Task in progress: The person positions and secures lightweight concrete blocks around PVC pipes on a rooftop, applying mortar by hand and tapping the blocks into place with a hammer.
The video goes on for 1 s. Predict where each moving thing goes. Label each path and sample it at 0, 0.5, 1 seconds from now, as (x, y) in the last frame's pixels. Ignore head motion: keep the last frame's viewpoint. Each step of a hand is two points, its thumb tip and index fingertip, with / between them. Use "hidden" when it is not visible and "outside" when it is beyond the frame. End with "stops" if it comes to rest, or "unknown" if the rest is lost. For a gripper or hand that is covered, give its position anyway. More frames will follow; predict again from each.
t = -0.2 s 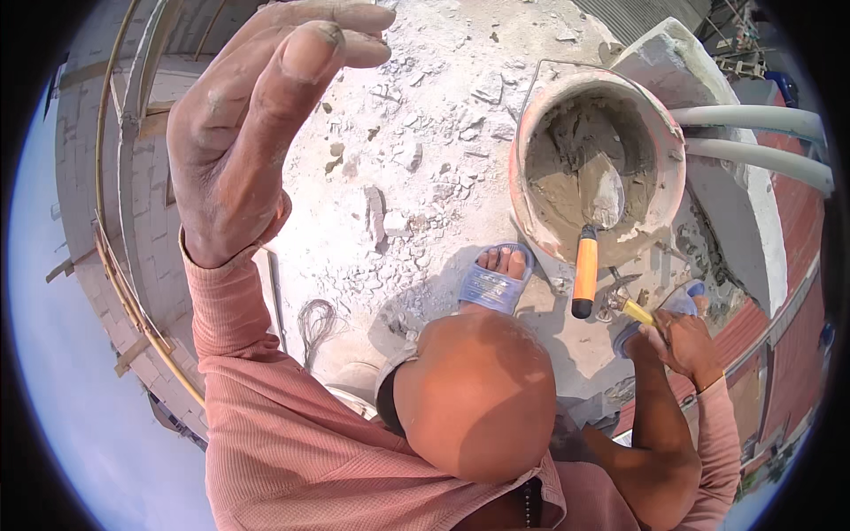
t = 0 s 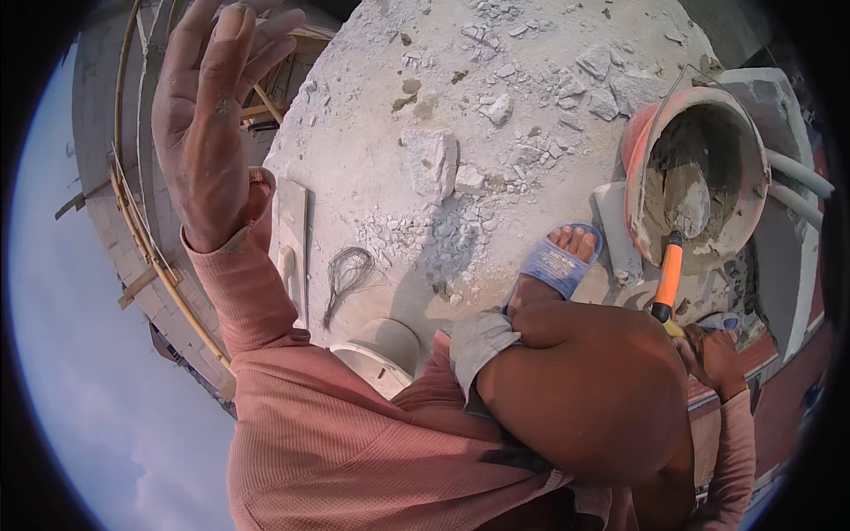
hammer with yellow handle: (675, 331) (680, 313) (646, 322)
left hand: (226, 12)/outside (436, 175)/(436, 146) (722, 432)/(699, 397)
right hand: (686, 331)/(684, 318) (675, 315)/(679, 313) (635, 326)/(642, 317)

